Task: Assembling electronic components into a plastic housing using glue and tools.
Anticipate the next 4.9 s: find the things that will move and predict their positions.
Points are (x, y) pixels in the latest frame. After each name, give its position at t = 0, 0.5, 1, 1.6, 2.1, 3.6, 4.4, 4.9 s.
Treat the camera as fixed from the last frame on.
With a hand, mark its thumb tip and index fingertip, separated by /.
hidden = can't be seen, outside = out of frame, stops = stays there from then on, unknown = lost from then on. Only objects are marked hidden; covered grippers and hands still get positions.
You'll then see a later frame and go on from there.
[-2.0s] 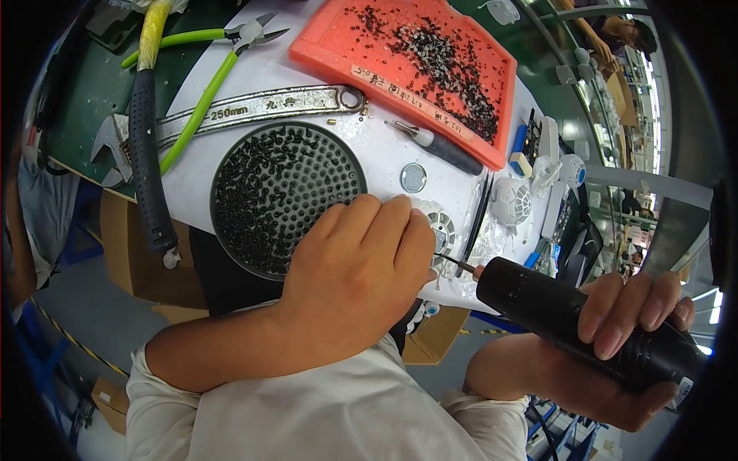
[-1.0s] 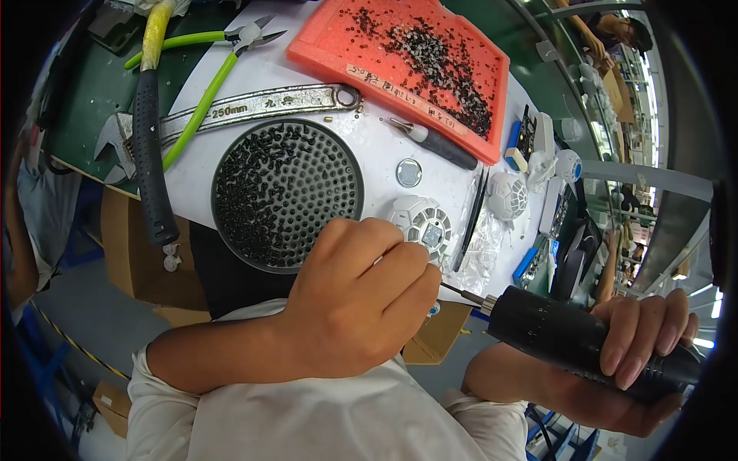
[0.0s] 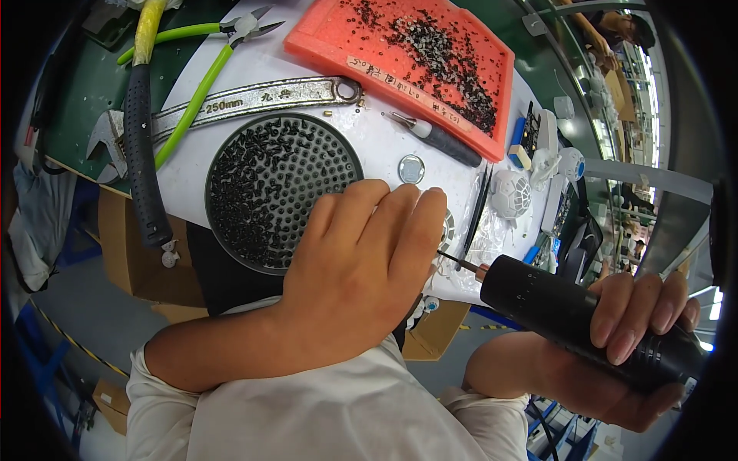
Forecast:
black electric screwdriver: (586, 322) (579, 312) (577, 310) (580, 316) (580, 310) (579, 325) (589, 275) (567, 243)
round white plastic housing: (444, 230) (447, 228) (448, 230) (452, 230) (445, 229) (441, 231) (448, 266) (461, 322)
left hand: (414, 263)/(437, 190) (413, 261)/(431, 185) (414, 261)/(432, 186) (412, 269)/(428, 186) (411, 266)/(427, 180) (403, 267)/(428, 184) (410, 281)/(476, 219) (425, 344)/(488, 263)
right hand: (650, 420)/(679, 317) (649, 420)/(680, 306) (645, 423)/(680, 300) (649, 432)/(681, 321) (646, 385)/(683, 306) unknown

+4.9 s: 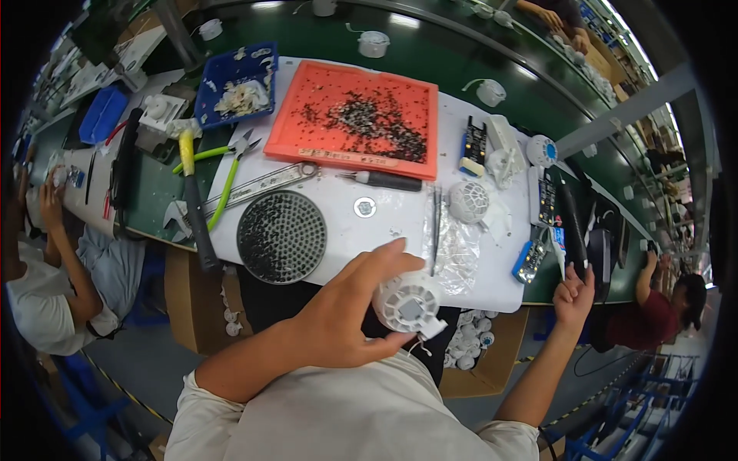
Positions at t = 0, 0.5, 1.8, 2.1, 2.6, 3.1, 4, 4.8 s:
round white plastic housing: (408, 303) (381, 253) stops
round black perforated screw tray: (281, 236) (281, 236) (149, 185) (145, 193) stops
blue and white glue tube: (558, 243) (558, 243) (558, 243) (550, 239) (542, 262) (530, 287) (459, 221) (453, 190)
left hand: (401, 336)/(406, 249) (366, 281)/(364, 200) (150, 218)/(144, 147) (150, 221)/(143, 152) (353, 322)/(367, 304) (395, 303)/(407, 288) (395, 228)/(403, 204) (400, 203)/(400, 198)
right hand: (590, 265)/(577, 264) (596, 287)/(589, 283) (579, 245)/(579, 245) (555, 247)/(558, 251) (537, 262)/(546, 256) (522, 289)/(518, 281) (417, 247)/(431, 197) (457, 225)/(451, 199)

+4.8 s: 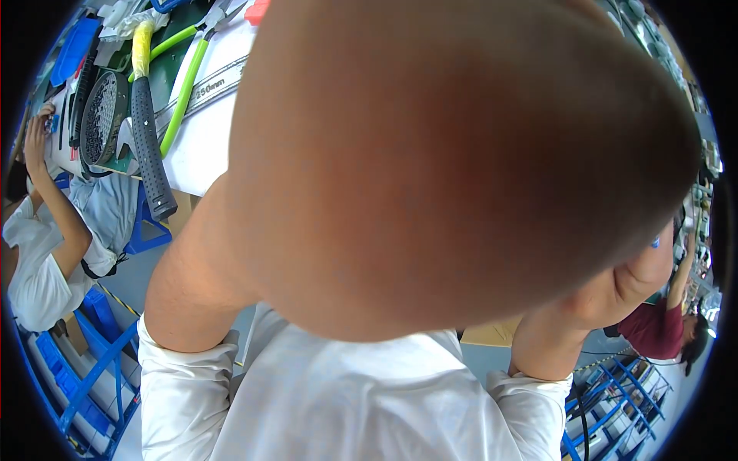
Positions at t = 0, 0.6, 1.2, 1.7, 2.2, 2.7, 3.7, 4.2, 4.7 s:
blue and white glue tube: (618, 140) (605, 98) (584, 111) (585, 118) (578, 124) (575, 125) (572, 124) (580, 136) (581, 140)
left hand: (504, 121)/(498, 111) (557, 82)/(530, 103) (575, 70)/(548, 110) (573, 90)/(549, 108) (572, 98)/(545, 112) (576, 104)/(547, 116) (561, 100)/(534, 112) (568, 109)/(539, 122) (567, 114)/(536, 124)
right hand: (603, 201)/(596, 147) (632, 105)/(587, 71) (601, 101)/(558, 100) (592, 117)/(557, 98) (580, 122)/(550, 98) (579, 122)/(548, 110) (581, 125)/(551, 116) (579, 135)/(551, 113) (589, 133)/(556, 112)

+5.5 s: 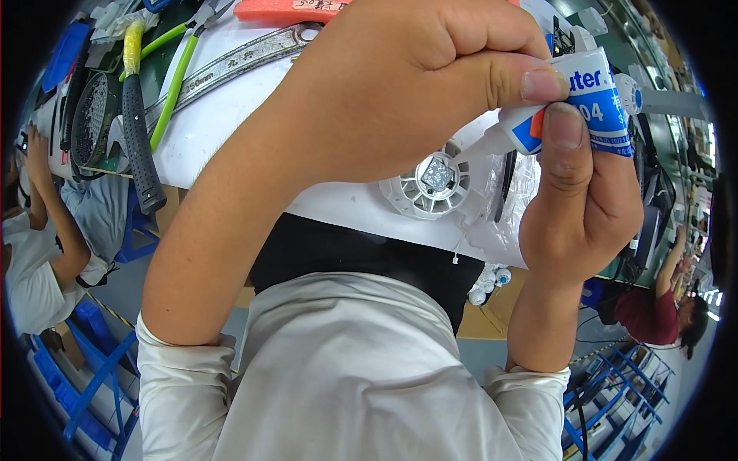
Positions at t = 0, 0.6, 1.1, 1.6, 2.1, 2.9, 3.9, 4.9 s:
blue and white glue tube: (562, 111) (558, 113) (566, 126) (564, 128) (560, 128) (570, 136) (568, 133) (597, 138)
left hand: (536, 92)/(510, 95) (522, 106)/(500, 98) (523, 110)/(507, 94) (519, 112)/(505, 90) (504, 113)/(498, 82) (498, 105)/(500, 70) (493, 100)/(501, 56) (409, 185)/(433, 92)
right hand: (545, 118)/(533, 89) (529, 118)/(528, 82) (544, 128)/(545, 90) (545, 137)/(544, 94) (539, 140)/(541, 92) (558, 151)/(547, 95) (553, 147)/(539, 96) (609, 151)/(574, 142)

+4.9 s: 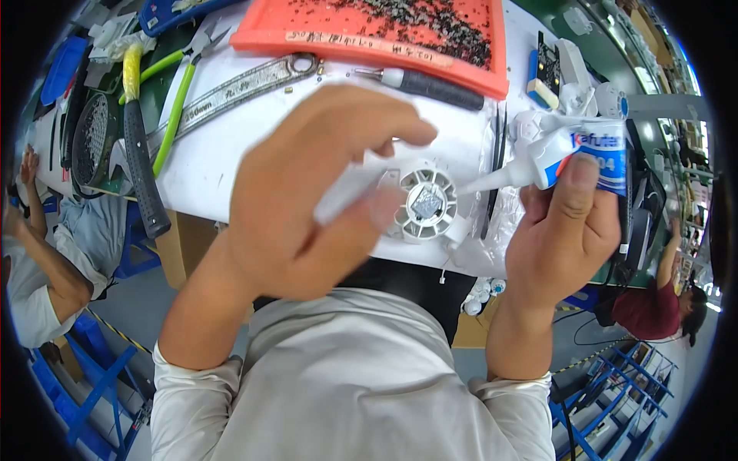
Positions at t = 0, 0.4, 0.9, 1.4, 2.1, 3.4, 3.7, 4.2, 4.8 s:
round white plastic housing: (422, 204) (422, 204) (422, 204) (422, 204) (422, 204) (422, 204) (422, 204) (402, 202) (356, 210)
blue and white glue tube: (573, 159) (560, 166) (564, 216) (564, 227) (554, 232) (583, 216) (580, 199) (625, 233) (611, 222)
left hand: (392, 219)/(412, 132) (401, 236)/(427, 149) (447, 185)/(475, 148) (482, 224)/(513, 196) (489, 217)/(497, 196) (372, 163)/(411, 99) (383, 258)/(392, 149) (398, 253)/(396, 159) (362, 248)/(340, 158)
right hand: (584, 173)/(551, 163) (577, 170)/(540, 179) (527, 248)/(538, 181) (512, 249)/(527, 184) (503, 251)/(522, 188) (593, 238)/(588, 183) (595, 195)/(565, 185) (639, 242)/(627, 246) (599, 231)/(601, 226)

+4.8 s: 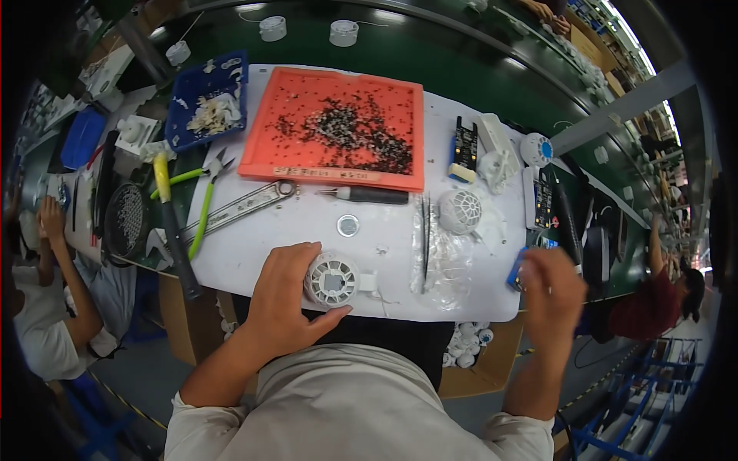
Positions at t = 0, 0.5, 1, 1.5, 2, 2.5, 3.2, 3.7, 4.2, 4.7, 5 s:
round white plastic housing: (332, 280) (315, 273) (319, 271) (322, 265) (322, 265) (322, 265) (321, 271) (334, 276) (343, 276) (352, 281) (348, 287)
small round blue and silver cap: (348, 225) (358, 229) (348, 260) (316, 295) (305, 296) (314, 321) (351, 285) (337, 283) (322, 281) (330, 275) (319, 278)
left hand: (341, 307)/(319, 248) (325, 308)/(302, 232) (332, 311)/(309, 231) (333, 327)/(318, 295) (298, 285)/(299, 278) (308, 302)/(311, 295) (311, 289)/(298, 250) (330, 304)/(314, 217) (335, 306)/(315, 218) (346, 307)/(319, 223) (345, 309)/(316, 224)
right hand: (524, 264)/(526, 260) (365, 240)/(363, 212) (368, 281)/(356, 239) (348, 296)/(341, 271) (342, 286)/(333, 283) (327, 351)/(329, 287) (367, 301)/(362, 257) (370, 277)/(326, 265) (365, 310)/(343, 264) (366, 297)/(346, 255) (357, 299)/(333, 260)

